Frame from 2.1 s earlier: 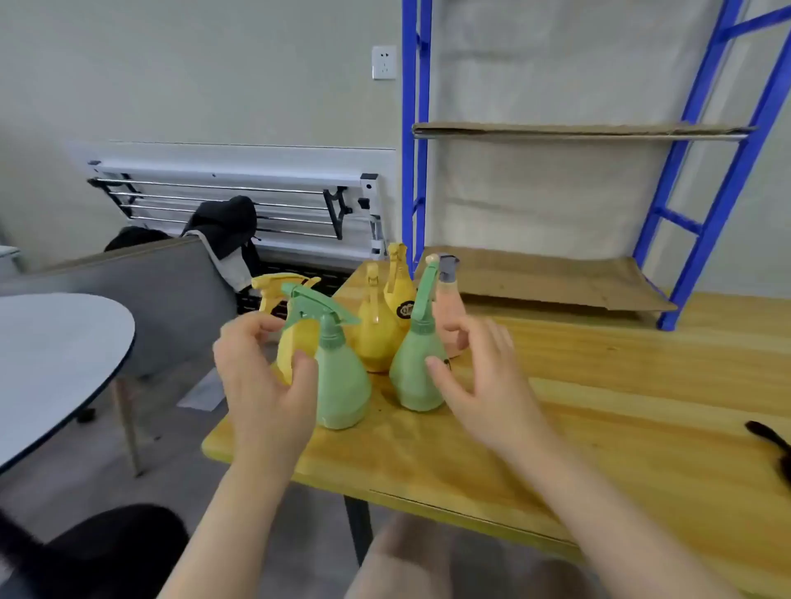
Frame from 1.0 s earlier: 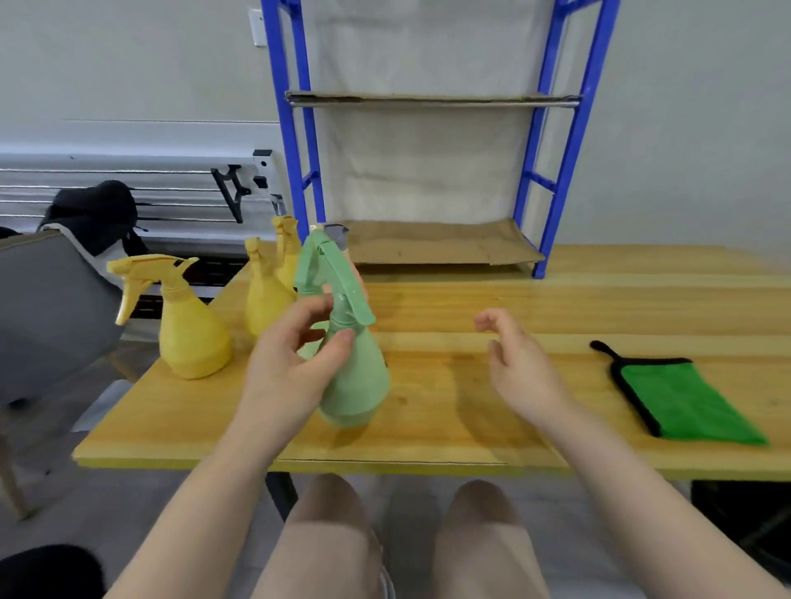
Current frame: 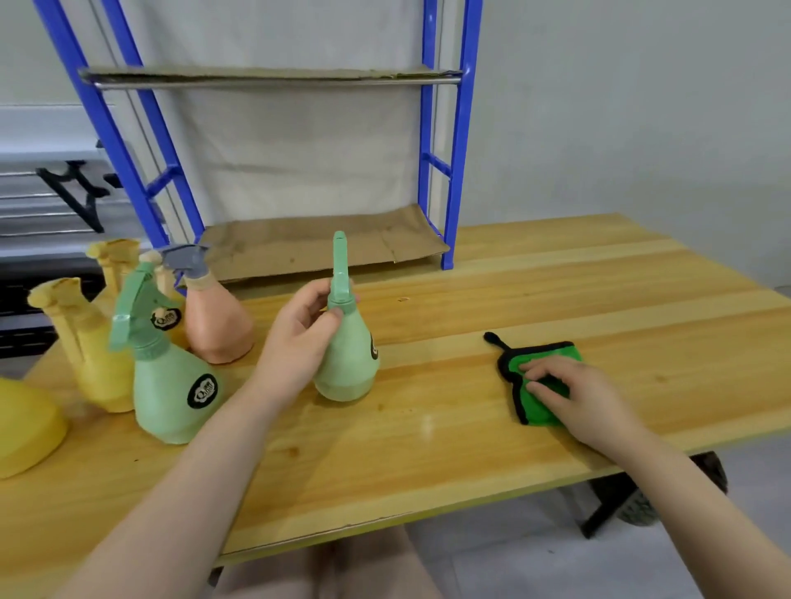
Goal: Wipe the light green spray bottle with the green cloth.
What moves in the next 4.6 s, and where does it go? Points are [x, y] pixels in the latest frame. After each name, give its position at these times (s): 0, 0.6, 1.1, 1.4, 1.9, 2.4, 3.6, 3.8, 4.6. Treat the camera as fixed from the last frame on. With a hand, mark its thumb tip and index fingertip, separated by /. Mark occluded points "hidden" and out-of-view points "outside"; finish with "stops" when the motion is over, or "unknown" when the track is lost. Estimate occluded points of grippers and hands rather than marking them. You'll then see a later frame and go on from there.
light green spray bottle: [347, 346] [325, 308] [306, 304] [306, 306] [292, 282] [300, 294] [322, 289] [319, 293] [296, 296]
green cloth with black trim: [544, 383] [367, 293] [305, 296] [294, 293] [304, 285] [286, 292] [290, 296] [290, 302] [296, 310]
left hand: [339, 308]/[356, 283] [318, 276]/[321, 256] [300, 279]/[302, 262] [312, 278]/[311, 264] [278, 256]/[268, 242] [295, 266]/[296, 247] [293, 263]/[315, 256] [287, 259]/[310, 256] [240, 246]/[262, 247]
right hand: [527, 389]/[522, 386] [391, 283]/[384, 278] [314, 295]/[314, 269] [313, 300]/[307, 269] [330, 297]/[327, 263] [322, 285]/[313, 262] [316, 294]/[332, 269] [313, 299]/[326, 276] [321, 304]/[324, 271]

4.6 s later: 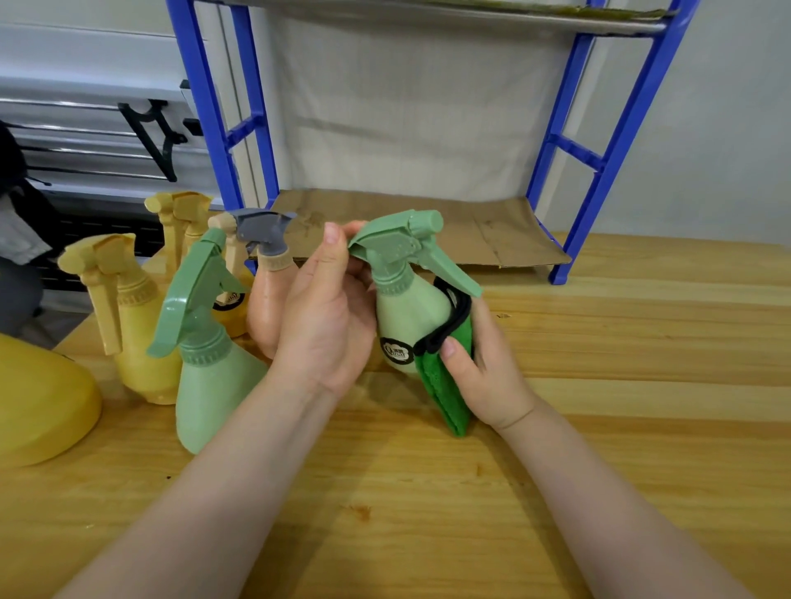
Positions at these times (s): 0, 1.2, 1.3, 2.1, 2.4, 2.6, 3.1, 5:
light green spray bottle: [410, 311] [425, 315] [424, 316] [405, 315] [420, 347] [420, 350] [452, 308] [445, 292]
green cloth with black trim: [449, 361] [433, 357] [431, 361] [440, 366] [445, 375] [445, 377] [449, 365] [507, 332]
left hand: [339, 224]/[378, 232] [445, 294]/[436, 266] [439, 290]/[434, 265] [392, 253]/[397, 227] [431, 281]/[435, 265] [422, 285]/[437, 265] [459, 301]/[463, 278] [399, 260]/[397, 238]
right hand: [435, 323]/[435, 273] [418, 306]/[433, 264] [414, 308]/[431, 267] [435, 308]/[421, 285] [419, 321]/[415, 285] [423, 316]/[415, 286] [428, 299]/[448, 277] [500, 263]/[463, 257]

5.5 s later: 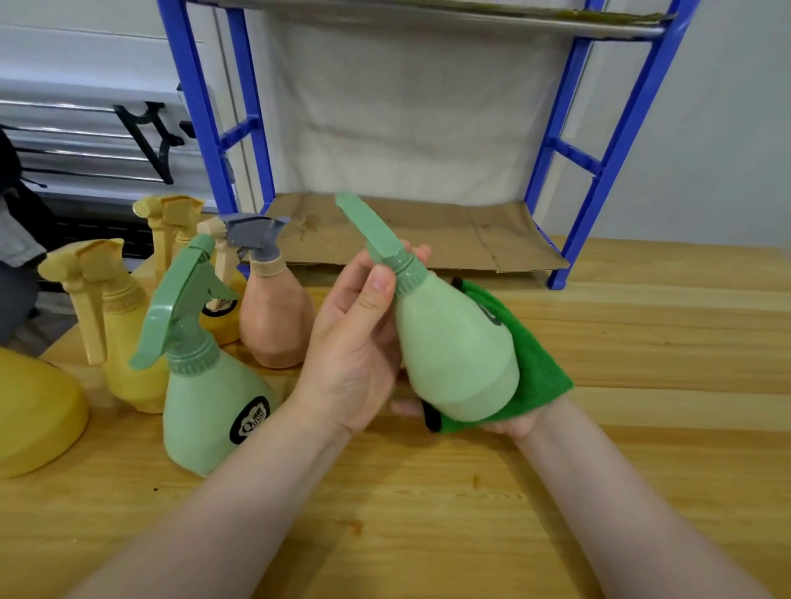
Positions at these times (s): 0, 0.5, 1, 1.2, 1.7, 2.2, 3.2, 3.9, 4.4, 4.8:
light green spray bottle: [442, 331] [427, 338] [415, 366] [398, 355] [396, 328] [413, 353] [411, 360] [419, 347] [423, 336] [433, 340]
green cloth with black trim: [505, 354] [510, 374] [453, 379] [435, 368] [479, 321] [472, 342] [472, 361] [521, 325] [489, 320] [506, 352]
left hand: [399, 271]/[414, 251] [384, 257]/[410, 255] [432, 293]/[443, 292] [414, 275]/[434, 276] [385, 257]/[387, 245] [432, 282]/[431, 264] [422, 283]/[427, 281] [448, 300]/[454, 281] [457, 331]/[457, 316] [470, 328]/[450, 322]

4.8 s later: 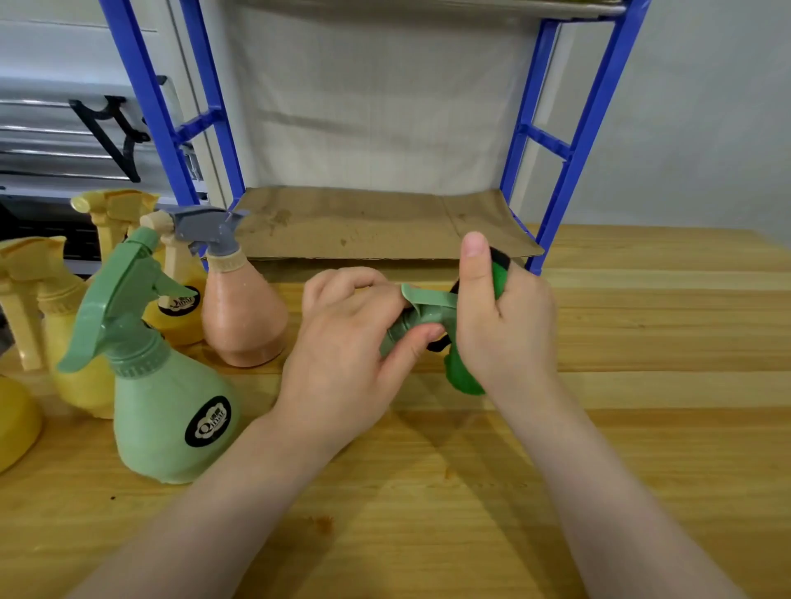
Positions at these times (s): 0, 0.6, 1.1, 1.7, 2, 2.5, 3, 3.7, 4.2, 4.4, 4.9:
light green spray bottle: [398, 331] [388, 334] [441, 392] [388, 316] [390, 321] [408, 332] [405, 322] [496, 301] [560, 299] stops
green cloth with black trim: [470, 340] [460, 336] [532, 312] [515, 300] [442, 341] [462, 316] [453, 335] [550, 294] [613, 280] [612, 274] [678, 266]
left hand: [433, 317]/[416, 312] [426, 309]/[418, 296] [449, 355]/[477, 301] [420, 319]/[413, 275] [410, 327]/[402, 293] [427, 339]/[414, 301] [430, 324]/[411, 290] [413, 321]/[417, 269] [406, 323]/[422, 285] [405, 324]/[420, 289] [404, 335]/[424, 306]
right hand: [471, 234]/[470, 306] [473, 239]/[475, 292] [569, 200]/[541, 261] [596, 213]/[511, 250] [484, 240]/[461, 244] [444, 251]/[446, 279] [469, 231]/[449, 263] [561, 210]/[559, 224] [624, 195]/[619, 221] [639, 180]/[624, 212] [696, 193]/[727, 205]

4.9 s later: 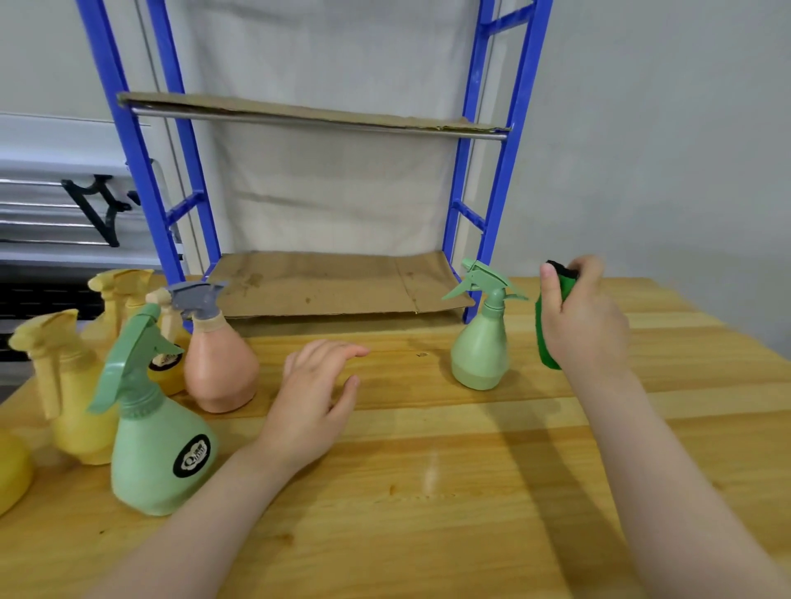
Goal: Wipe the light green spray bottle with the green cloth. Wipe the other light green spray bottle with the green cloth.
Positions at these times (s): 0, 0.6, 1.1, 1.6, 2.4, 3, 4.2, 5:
light green spray bottle: [156, 432] [156, 432] [156, 432] [167, 450] [305, 377] [298, 375] [297, 377] [273, 362]
green cloth with black trim: [550, 315] [405, 427] [289, 473] [328, 451] [359, 361] [359, 385] [314, 371] [315, 384]
left hand: [355, 376]/[369, 352] [304, 461]/[328, 442] [138, 457]/[97, 408] [148, 407]/[122, 385] [288, 330]/[294, 312] [284, 331]/[291, 309] [280, 329]/[291, 311] [222, 303]/[245, 288]
right hand: [551, 266]/[576, 272] [374, 370]/[407, 356] [280, 451]/[289, 418] [340, 398]/[323, 391] [370, 316]/[361, 343] [359, 347]/[347, 346] [315, 359]/[300, 334] [294, 382]/[305, 338]

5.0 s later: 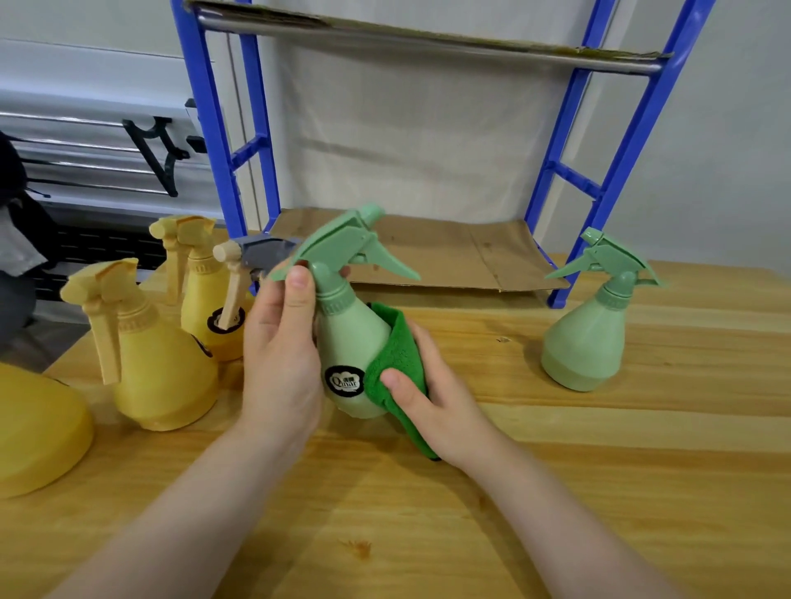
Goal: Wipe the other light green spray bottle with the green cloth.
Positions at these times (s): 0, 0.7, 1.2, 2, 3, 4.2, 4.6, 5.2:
light green spray bottle: [351, 340] [389, 389] [374, 393] [404, 373] [394, 399] [374, 351] [398, 397] [402, 359]
green cloth with black trim: [398, 371] [413, 389] [413, 401] [416, 385] [428, 413] [414, 404] [432, 411] [412, 405]
left hand: [304, 265]/[328, 248] [381, 306]/[407, 289] [361, 293]/[399, 297] [422, 347]/[425, 314] [420, 353]/[438, 318] [358, 280]/[353, 255] [399, 306]/[426, 307] [420, 348]/[425, 319]
right hand: [377, 367]/[386, 314] [378, 368]/[380, 332] [380, 385]/[370, 346] [385, 358]/[399, 316] [382, 381]/[380, 345] [374, 376]/[386, 317] [389, 359]/[386, 338] [378, 367]/[391, 316]

